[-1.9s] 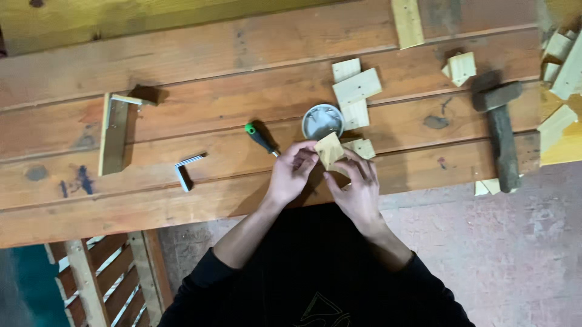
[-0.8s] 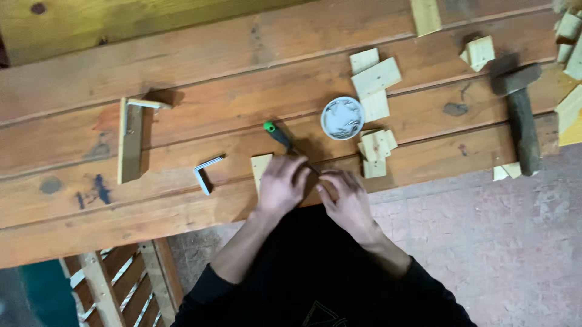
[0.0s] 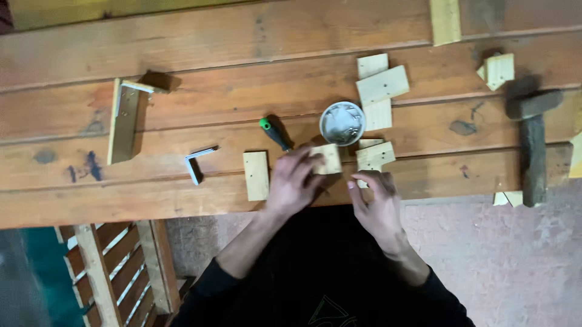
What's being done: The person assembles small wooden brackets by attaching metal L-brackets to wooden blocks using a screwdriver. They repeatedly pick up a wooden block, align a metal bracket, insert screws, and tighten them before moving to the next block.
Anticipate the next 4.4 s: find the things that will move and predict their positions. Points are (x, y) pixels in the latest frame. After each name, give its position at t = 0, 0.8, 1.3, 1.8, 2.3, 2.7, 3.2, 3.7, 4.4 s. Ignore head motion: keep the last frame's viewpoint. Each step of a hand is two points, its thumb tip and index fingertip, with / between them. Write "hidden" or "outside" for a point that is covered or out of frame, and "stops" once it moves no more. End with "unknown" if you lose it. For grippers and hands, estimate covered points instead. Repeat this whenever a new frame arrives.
rectangular wooden block: (256, 175) (243, 177) (244, 183) (244, 183) (244, 183) (252, 180) (262, 177) (271, 177) (273, 172)
small square wooden block: (326, 159) (227, 172) (232, 174) (234, 168) stops
metal L-bracket: (194, 160) (194, 160) (199, 155) (209, 176) (255, 165) (249, 169) (255, 165) (263, 163) (265, 159)
left hand: (325, 171)/(322, 155) (216, 184)/(212, 172) (194, 173)/(187, 173) (214, 165)/(218, 164) (243, 187)/(239, 180) (260, 206)/(251, 185) (264, 197)/(260, 179) (271, 196)/(268, 174) (272, 199)/(267, 177)
right hand: (353, 182)/(353, 178) (242, 181)/(242, 179) (227, 160)/(229, 159) (234, 161)/(233, 147) (259, 152)/(250, 149) (251, 154)/(248, 155) (251, 149)/(256, 149) (258, 148)/(262, 149) (274, 153)/(272, 142)

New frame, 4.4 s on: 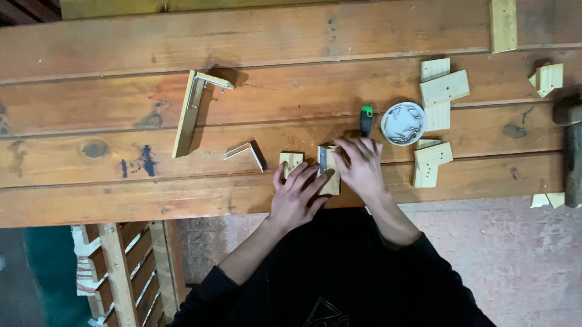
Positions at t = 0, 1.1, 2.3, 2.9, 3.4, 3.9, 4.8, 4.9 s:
small metal screw: hidden hidden (422, 137) (424, 139) (392, 158) (328, 170) (324, 167) (325, 166)
left hand: (328, 198)/(327, 175) (400, 141)/(401, 138) (398, 147)/(402, 134) (412, 139)/(412, 138) (318, 154)/(327, 155) (297, 129)/(296, 126) (324, 174)/(323, 168) (324, 175)/(323, 168)
right hand: (333, 152)/(335, 140) (409, 135)/(412, 127) (424, 142)/(428, 141) (426, 143)/(431, 142) (395, 158)/(397, 157) (330, 173)/(331, 176) stops

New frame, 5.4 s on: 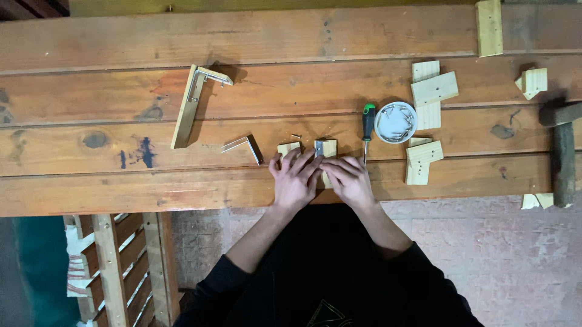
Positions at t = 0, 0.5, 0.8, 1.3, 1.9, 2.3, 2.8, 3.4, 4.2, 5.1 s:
green and black screwdriver: (366, 139) (366, 139) (366, 142) (370, 167) (358, 179) (355, 177) (356, 172) (353, 169) (352, 171) (360, 184)
right hand: (327, 166)/(320, 168) (342, 168)/(337, 166) (355, 164)/(364, 164) (347, 169)/(348, 167) (334, 174)/(334, 172) (331, 172)/(334, 171) (330, 169)/(335, 169) (331, 169)/(332, 167) (330, 171)/(327, 166) (332, 175)/(333, 173)

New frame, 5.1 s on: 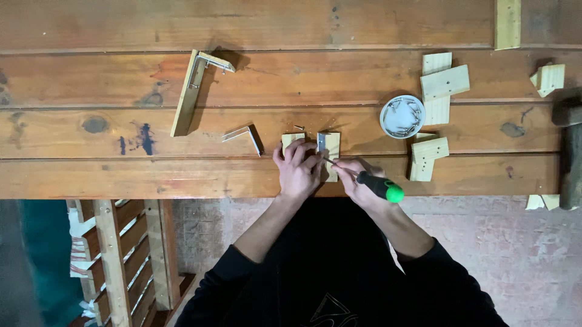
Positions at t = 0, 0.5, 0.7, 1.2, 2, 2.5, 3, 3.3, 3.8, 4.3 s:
green and black screwdriver: (364, 178) (357, 168) (359, 162) (355, 169) (389, 173) (401, 157) (407, 151) (402, 150) stops
left hand: (323, 160)/(323, 157) (326, 159)/(326, 157) (325, 159)/(326, 155) (327, 157)/(326, 154) (315, 162)/(321, 155) (299, 133)/(299, 131) (319, 143)/(321, 143) stops
right hand: (335, 168)/(336, 165) (332, 162)/(338, 163) (329, 158)/(332, 156) (328, 162)/(328, 160) (346, 161)/(345, 159) (356, 150)/(355, 150) (361, 144)/(360, 143) (357, 146)/(356, 144) (355, 146)/(354, 145) (352, 144)/(349, 144)

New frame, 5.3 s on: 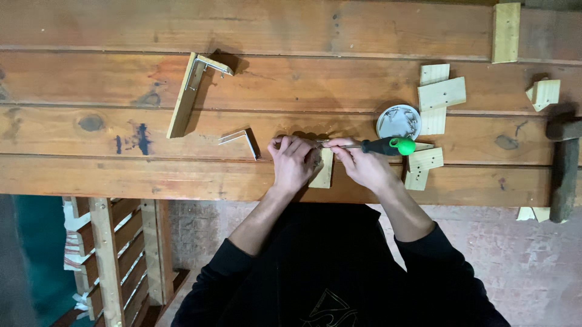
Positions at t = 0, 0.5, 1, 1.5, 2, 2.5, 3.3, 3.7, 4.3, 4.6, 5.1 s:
green and black screwdriver: (368, 146) (361, 152) (357, 162) (358, 159) (357, 168) (358, 158) (357, 160) (351, 159) (348, 162) stops
right hand: (331, 150)/(329, 146) (330, 152)/(326, 148) (326, 156)/(326, 151) (322, 152)/(321, 148) (326, 157)/(323, 154) (324, 153)/(328, 152) (322, 154)/(322, 150) (323, 154)/(321, 152) (322, 154)/(321, 151) stops

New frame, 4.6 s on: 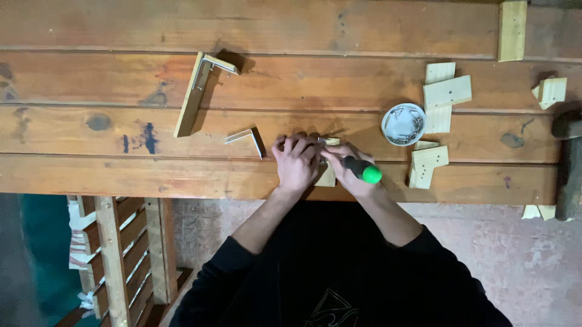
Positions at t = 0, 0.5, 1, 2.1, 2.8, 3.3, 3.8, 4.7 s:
rectangular wooden block: (327, 166) (326, 166) (327, 169) (327, 169) (327, 151) (303, 128) (315, 123) (317, 120)
small square wooden block: hidden hidden hidden (336, 142) (349, 135) (337, 159) (322, 168) (319, 162)
metal L-bracket: (322, 149) (323, 148) (321, 153) hidden (322, 142) (327, 144) (325, 143) (327, 135)
green and black screwdriver: (351, 163) (355, 164) (383, 126) (359, 120) stops
left hand: (318, 151)/(319, 150) (319, 152)/(321, 149) (302, 139)/(311, 138) (340, 149)/(327, 119) (333, 171)/(314, 146) (301, 149)/(320, 133) (306, 150)/(318, 138) (313, 142)/(311, 122)
right hand: (325, 152)/(326, 149) (324, 152)/(331, 152) (353, 152)/(353, 146) (335, 152)/(341, 134) (351, 146)/(359, 123) (332, 171)/(355, 159) (327, 181)/(331, 164) (327, 133)/(331, 122)

